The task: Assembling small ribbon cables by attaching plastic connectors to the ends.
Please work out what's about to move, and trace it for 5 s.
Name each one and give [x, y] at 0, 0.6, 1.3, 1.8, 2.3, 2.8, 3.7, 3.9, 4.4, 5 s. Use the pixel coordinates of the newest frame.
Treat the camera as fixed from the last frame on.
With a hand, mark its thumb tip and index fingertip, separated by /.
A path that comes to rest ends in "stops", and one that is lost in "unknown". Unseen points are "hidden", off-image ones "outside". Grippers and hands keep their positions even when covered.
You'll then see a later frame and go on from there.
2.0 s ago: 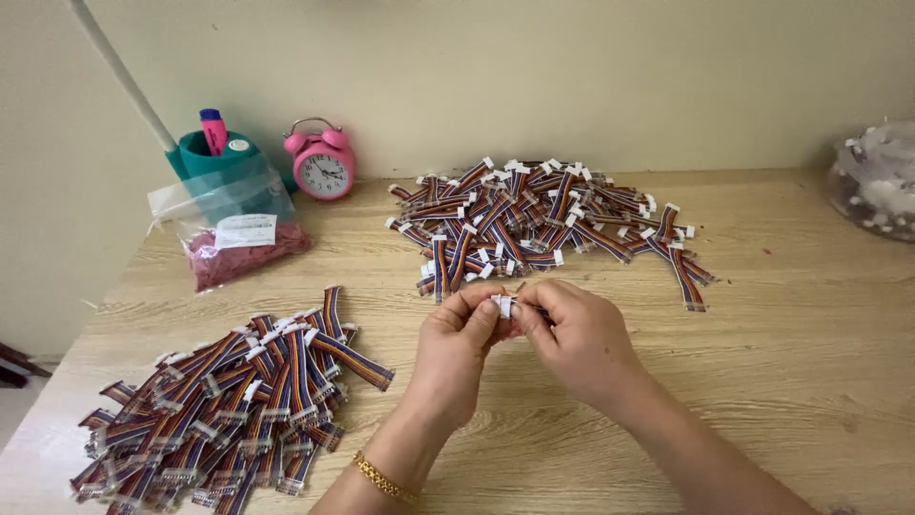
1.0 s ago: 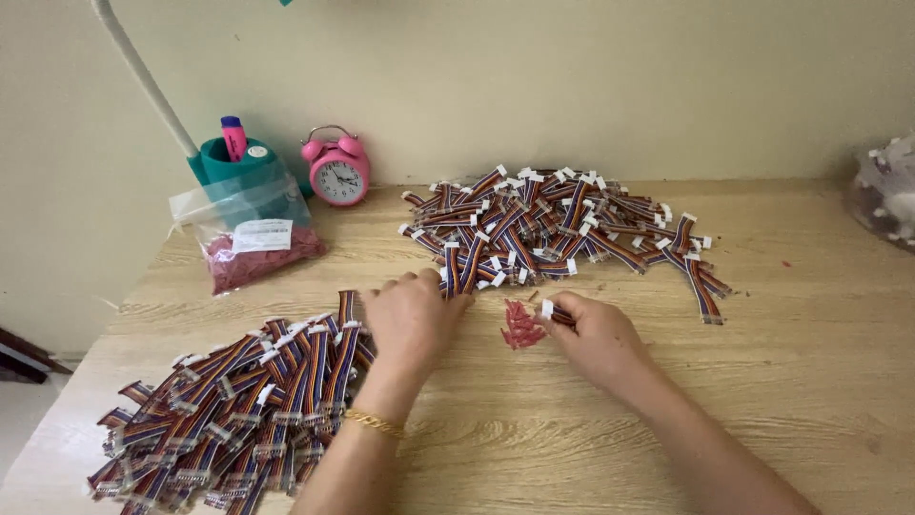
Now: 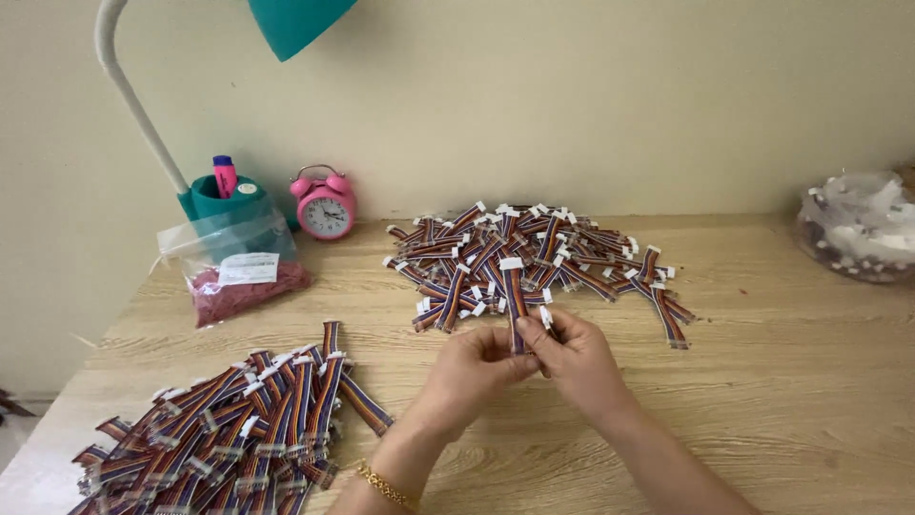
folded ribbon cable with white connector: [553, 325] [551, 331] [545, 339] [529, 321] [556, 301] [529, 315] [522, 319] [530, 314] [523, 325] [522, 329]
striped ribbon cable: [515, 303] [495, 321] [491, 326] [471, 297] [469, 295] [484, 313] [482, 320] [488, 320] [480, 321] [480, 324]
left hand: [538, 365]/[541, 352] [463, 309]/[469, 299] [457, 315]/[462, 309] [430, 307]/[433, 292] [430, 306]/[432, 292] [490, 313]/[493, 305] [487, 312]/[493, 313] [484, 310]/[492, 312] [487, 312]/[492, 320] [491, 317]/[500, 322]
right hand: [521, 326]/[515, 335] [517, 324]/[513, 327] [540, 344]/[516, 313] [540, 337]/[520, 319] [549, 329]/[542, 305] [497, 317]/[493, 308] [479, 329]/[477, 321] [503, 325]/[502, 320] [495, 341]/[488, 313] [498, 343]/[487, 309]

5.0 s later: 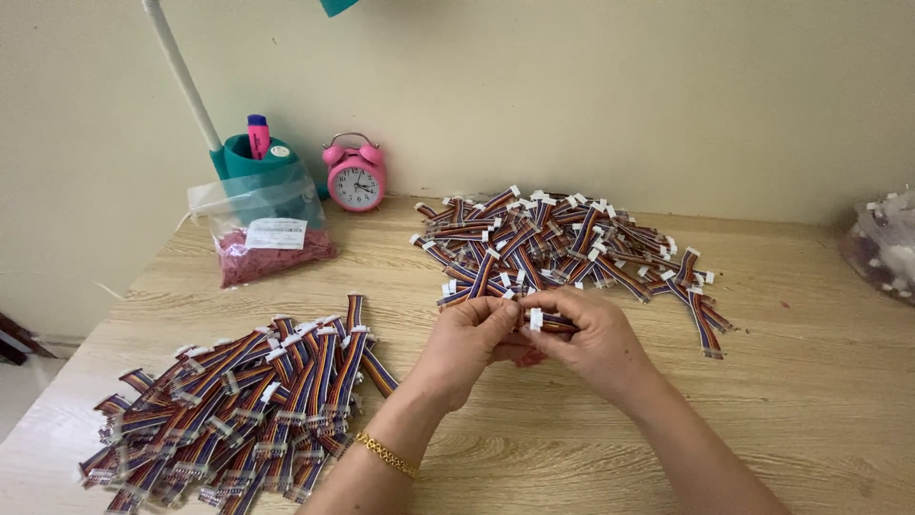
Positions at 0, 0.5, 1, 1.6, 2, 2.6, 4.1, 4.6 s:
left hand: [520, 308]/[528, 314] [515, 317]/[508, 292] [513, 317]/[506, 296] [514, 309]/[516, 306] [512, 311]/[504, 297] [513, 310]/[505, 292] [515, 308]/[520, 299] [515, 306]/[517, 300]

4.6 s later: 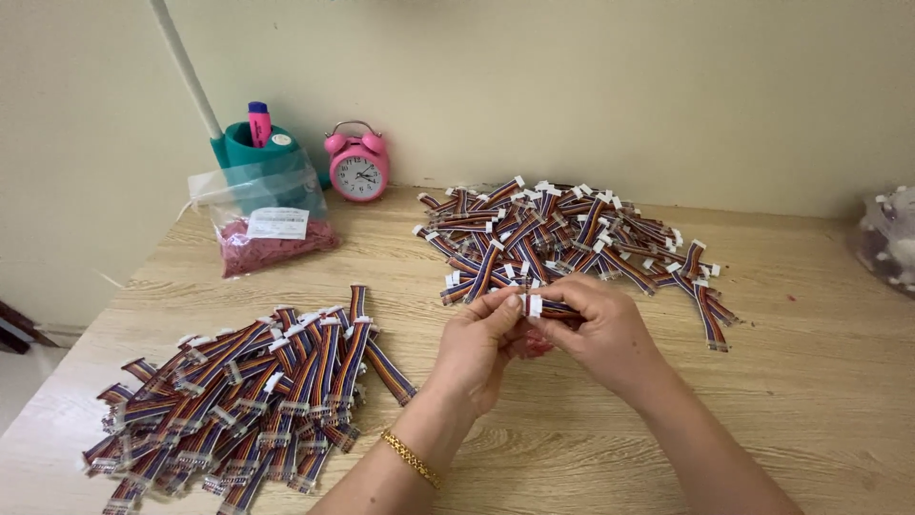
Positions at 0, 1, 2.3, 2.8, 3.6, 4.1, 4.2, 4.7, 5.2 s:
folded ribbon cable with white connector: [553, 309] [546, 313] [543, 317] [553, 309] [562, 303] [553, 309] [553, 309] [580, 282] [561, 312]
striped ribbon cable: [506, 305] [503, 308] [503, 311] [508, 297] [412, 328] [351, 347] stops
striped ribbon cable: [483, 270] [483, 270] [483, 270] [483, 270] [483, 270] [483, 270] [489, 279] [551, 278] [539, 293]
left hand: [520, 298]/[522, 292] [516, 299]/[516, 290] [516, 307]/[523, 296] [481, 289]/[490, 282] [443, 291]/[438, 274] [484, 320]/[482, 320] [482, 316]/[482, 318] [528, 321]/[515, 305] [512, 278]/[525, 293]
right hand: [528, 321]/[528, 296] [531, 323]/[524, 288] [535, 315]/[535, 325] [547, 315]/[544, 318] [541, 321]/[547, 316] [534, 327]/[533, 314] [536, 326]/[534, 316] [556, 280]/[546, 277] [558, 301]/[548, 289]

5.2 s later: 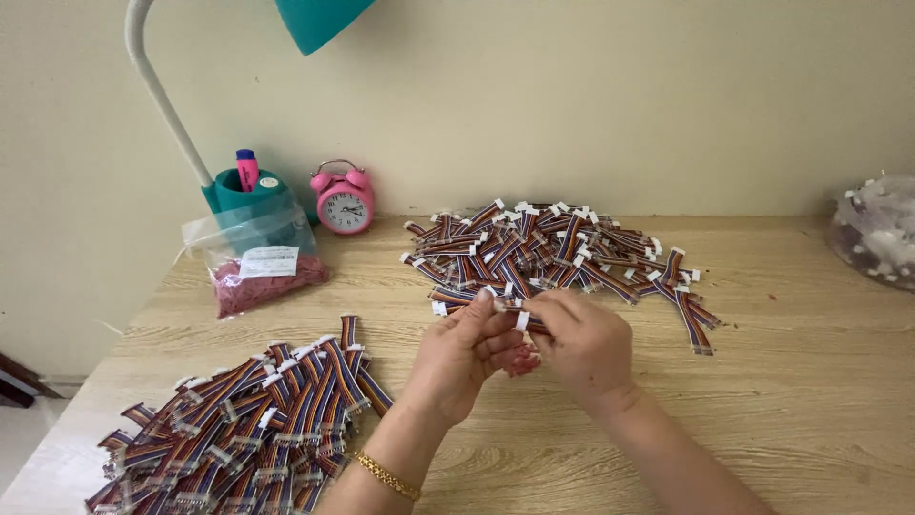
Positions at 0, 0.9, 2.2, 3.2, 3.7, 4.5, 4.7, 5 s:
folded ribbon cable with white connector: [539, 325] [584, 286] [517, 359] [538, 312] [545, 307] [528, 329] [525, 337] [539, 329]
striped ribbon cable: [509, 308] [518, 308] [481, 289] [496, 302] [496, 319] [489, 331] [487, 336] [491, 328]
left hand: [488, 295]/[503, 309] [484, 316]/[487, 308] [449, 297]/[450, 293] [467, 311]/[464, 302] [492, 321]/[496, 309] [508, 329]/[512, 328] [502, 333]/[507, 333] [502, 326]/[510, 326]
right hand: [536, 314]/[525, 303] [553, 284]/[558, 307] [510, 374]/[512, 366] [515, 332]/[505, 321] [520, 316]/[515, 317] [507, 346]/[501, 324] [508, 352]/[494, 328] [512, 343]/[508, 319]

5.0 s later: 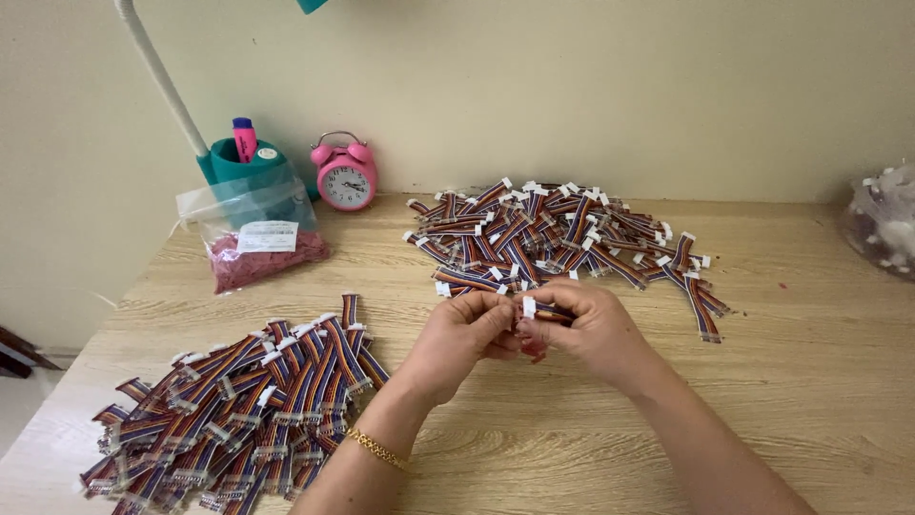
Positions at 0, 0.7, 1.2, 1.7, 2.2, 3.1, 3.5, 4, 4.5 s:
folded ribbon cable with white connector: [549, 312] [546, 313] [545, 316] [540, 316] [537, 306] [529, 316] [527, 308] [555, 285] [530, 308]
left hand: [510, 308]/[518, 309] [511, 310]/[507, 290] [510, 310]/[504, 292] [507, 310]/[504, 293] [496, 305]/[500, 295] [503, 308]/[509, 301] [496, 300]/[505, 292] [479, 293]/[487, 284] [502, 300]/[509, 291]
right hand: [521, 326]/[517, 302] [524, 333]/[524, 310] [522, 331]/[518, 310] [513, 330]/[511, 300] [535, 315]/[529, 314] [523, 316]/[521, 323] [524, 309]/[520, 321] [548, 286]/[544, 291] [525, 307]/[521, 314]

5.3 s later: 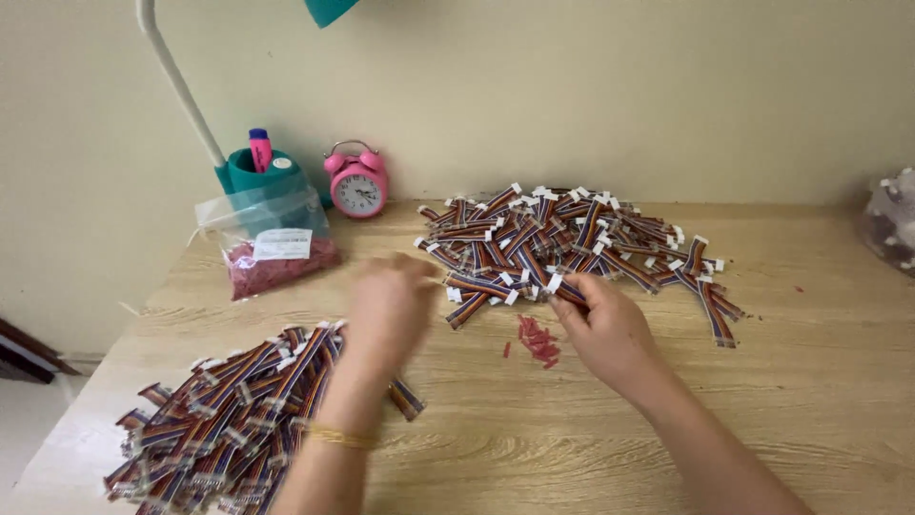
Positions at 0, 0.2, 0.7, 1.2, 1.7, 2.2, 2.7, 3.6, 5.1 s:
folded ribbon cable with white connector: [569, 293] [572, 293] [589, 294] [575, 305] [584, 296] [601, 285] [589, 291] [508, 366] [563, 311]
striped ribbon cable: [479, 286] [495, 282] [506, 271] [527, 300] [526, 305] [535, 297] [503, 265] [502, 269] [522, 309]
left hand: [432, 289]/[436, 275] [518, 315]/[517, 295] [521, 281]/[521, 252] [493, 279]/[499, 275] [499, 296]/[501, 288] [499, 293]/[502, 295] [460, 275]/[467, 280] [462, 278]/[466, 283] [527, 313]/[533, 311]
right hand: [555, 312]/[554, 297] [559, 310]/[557, 294] [552, 292]/[554, 287] [536, 317]/[535, 317] [545, 304]/[550, 296] [568, 284]/[571, 298] [558, 302]/[563, 309] [517, 353]/[513, 347] [534, 318]/[534, 296]

